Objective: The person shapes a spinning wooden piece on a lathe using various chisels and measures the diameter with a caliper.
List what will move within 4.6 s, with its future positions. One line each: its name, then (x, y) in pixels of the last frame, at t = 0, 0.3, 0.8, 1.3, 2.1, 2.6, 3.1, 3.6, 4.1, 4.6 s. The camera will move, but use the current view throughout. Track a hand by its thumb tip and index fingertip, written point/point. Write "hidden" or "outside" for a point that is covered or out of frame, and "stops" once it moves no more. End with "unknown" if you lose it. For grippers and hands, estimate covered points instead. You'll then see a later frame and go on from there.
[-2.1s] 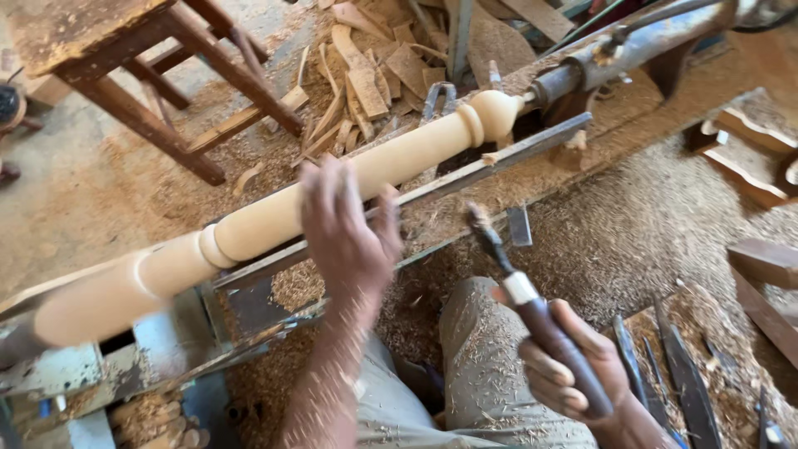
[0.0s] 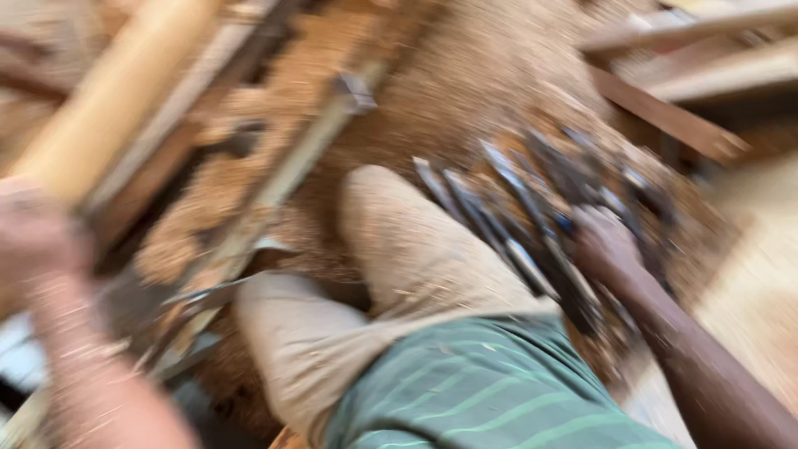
flat chisel with wooden handle and blue ferrule: (565, 224) (474, 232) (234, 251) (189, 272) (181, 283) (191, 270) (196, 262) (193, 269) (199, 261) (204, 258)
right hand: (567, 236)/(575, 220) (506, 195)/(503, 164) (232, 245)/(209, 195) (150, 271)/(139, 225) (141, 280)/(134, 231) (150, 268)/(142, 217) (156, 257)/(149, 209) (151, 267)/(149, 215) (157, 255)/(154, 206) (160, 250)/(158, 198)

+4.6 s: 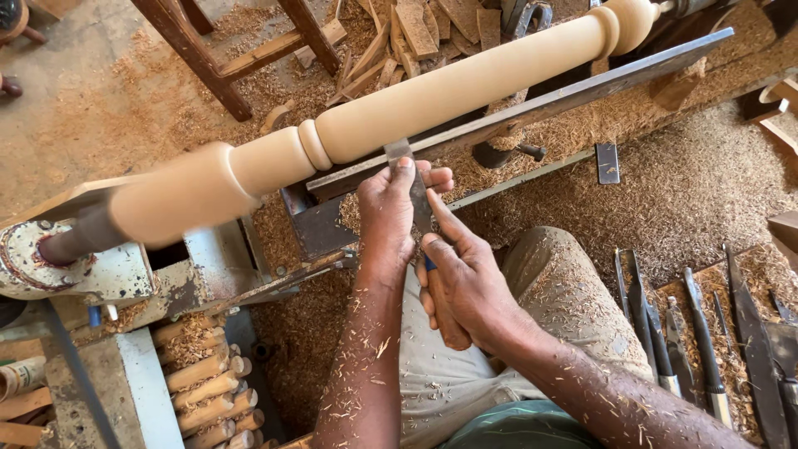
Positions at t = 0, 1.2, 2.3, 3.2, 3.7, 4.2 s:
flat chisel with wooden handle and blue ferrule: (429, 258) (413, 265) (407, 284) (414, 276) (421, 274) (412, 276)
left hand: (403, 159)/(426, 164) (390, 165)/(411, 172) (384, 182)/(407, 187) (392, 176)/(412, 181) (398, 174)/(419, 180) (388, 177)/(409, 183)
right hand: (428, 241)/(431, 190) (414, 248)/(416, 200) (403, 268)/(408, 216) (410, 258)/(415, 208) (416, 257)/(419, 209) (405, 259)/(410, 210)

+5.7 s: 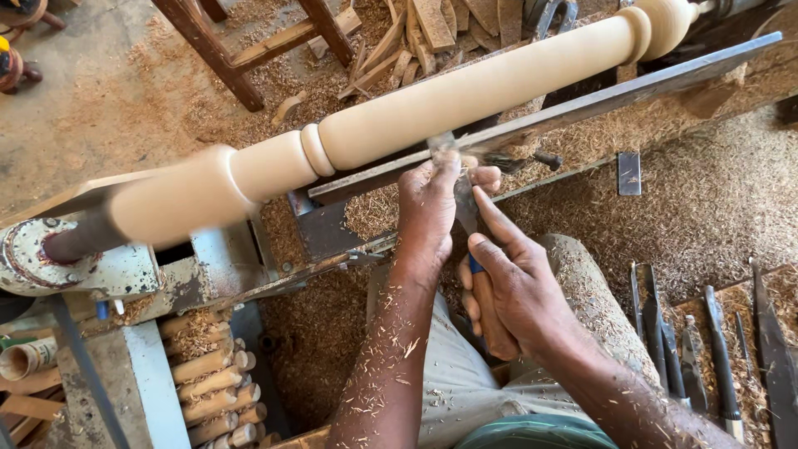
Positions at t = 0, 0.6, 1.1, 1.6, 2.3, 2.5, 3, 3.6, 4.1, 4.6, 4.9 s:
flat chisel with wooden handle and blue ferrule: (475, 259) (483, 260) (473, 262) (478, 261) (479, 266) (468, 267) (461, 263) (477, 260) (458, 269) (444, 277) (456, 266)
left hand: (450, 152)/(472, 161) (462, 156)/(480, 162) (450, 160)/(468, 167) (455, 160)/(472, 167) (457, 161)/(472, 166) (448, 161)/(464, 170) (439, 162)/(461, 180) (458, 160)/(474, 173) (440, 171)/(459, 189) (425, 176)/(446, 192) (436, 172)/(456, 189)
right hand: (473, 242)/(478, 189) (484, 242)/(487, 191) (474, 244)/(475, 192) (477, 244)/(480, 192) (479, 247)/(481, 194) (469, 248)/(473, 193) (464, 243)/(469, 192) (479, 242)/(482, 190) (458, 250)/(463, 201) (442, 257)/(448, 207) (453, 247)/(458, 197)

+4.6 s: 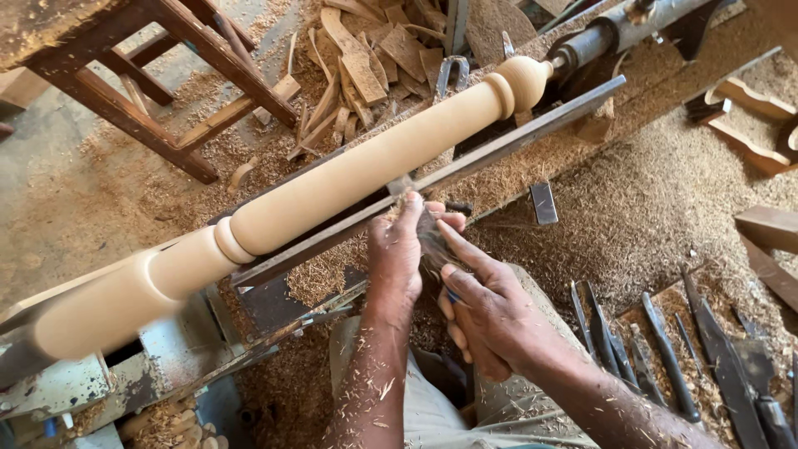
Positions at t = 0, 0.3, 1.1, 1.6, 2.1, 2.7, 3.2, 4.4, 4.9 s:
flat chisel with wooden handle and blue ferrule: (450, 293) (460, 280) (456, 284) (456, 279) (476, 277) (457, 332) (429, 381) outside outside
left hand: (413, 193)/(437, 206) (423, 186)/(446, 201) (418, 189)/(441, 202) (420, 186)/(441, 200) (440, 183)/(461, 198) (419, 232)/(443, 246) (392, 275)/(415, 286) (391, 378)/(411, 377) (276, 381)/(302, 386)
right hand: (445, 272)/(441, 220) (455, 260)/(450, 208) (452, 267)/(448, 213) (453, 259)/(451, 208) (477, 260)/(469, 210) (453, 321)/(448, 261) (424, 372)/(420, 308) outside/(418, 420) outside/(294, 426)

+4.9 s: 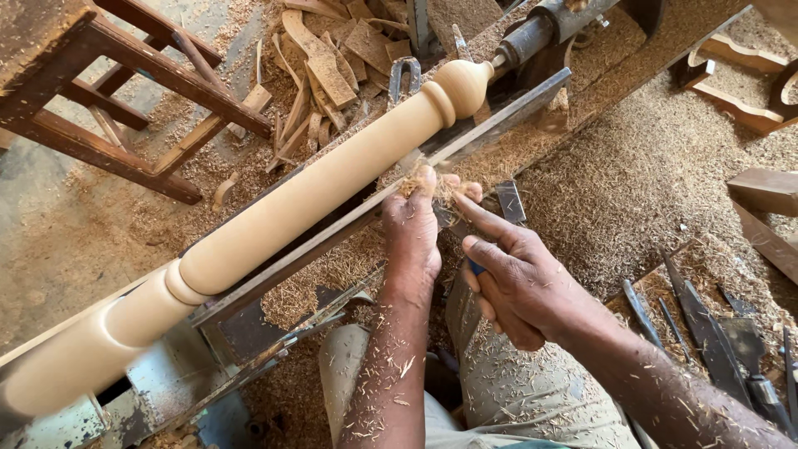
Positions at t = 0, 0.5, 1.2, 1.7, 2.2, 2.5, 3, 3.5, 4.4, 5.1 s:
flat chisel with wooden handle and blue ferrule: (474, 263) (420, 348) (335, 426) (387, 357) (395, 340) (400, 335) (430, 320) (466, 235) (456, 255) (428, 301)
left hand: (416, 166)/(437, 175) (364, 227)/(395, 237) (288, 304)/(317, 303) (344, 256)/(367, 257) (354, 253)/(363, 246) (357, 259)/(352, 240) (376, 255)/(393, 252) (393, 230)/(410, 234) (395, 226)/(405, 227) (406, 228)/(422, 239)
right hand: (458, 246)/(447, 191) (403, 338)/(396, 262) (307, 431)/(313, 344) (372, 341)/(366, 286) (374, 333)/(371, 278) (377, 330)/(375, 275) (413, 331)/(410, 280) (462, 251)/(450, 224) (455, 265)/(446, 237) (414, 299)/(416, 246)

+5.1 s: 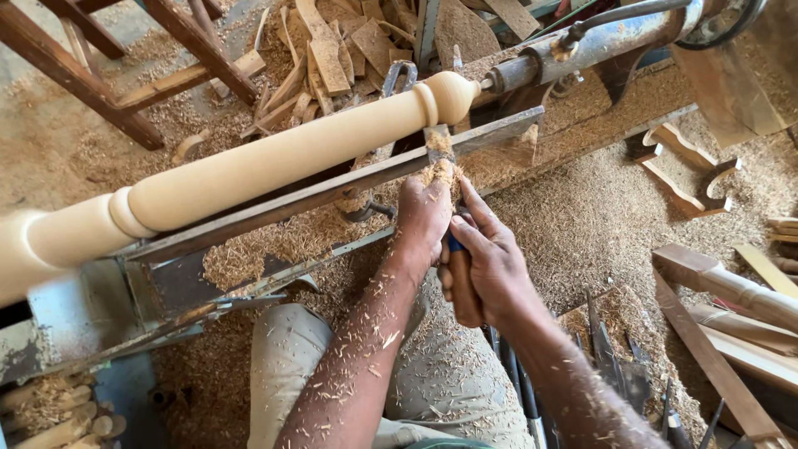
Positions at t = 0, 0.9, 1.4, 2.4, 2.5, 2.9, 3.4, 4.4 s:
flat chisel with wooden handle and blue ferrule: (455, 239) (408, 226) (392, 220) (454, 235) (463, 233) (461, 236) (467, 248) (404, 228)
left hand: (445, 166)/(456, 183) (435, 168)/(433, 168) (430, 173)/(421, 180) (447, 183)/(452, 193) (449, 183)/(453, 189) (423, 165)/(426, 169) (439, 169)/(443, 176) (437, 169)/(437, 179)
right hand: (456, 222)/(462, 177) (407, 207)/(440, 170) (391, 195)/(430, 170) (454, 221)/(461, 181) (464, 221)/(463, 181) (460, 220)/(451, 181) (469, 227)/(465, 184) (408, 207)/(427, 180)

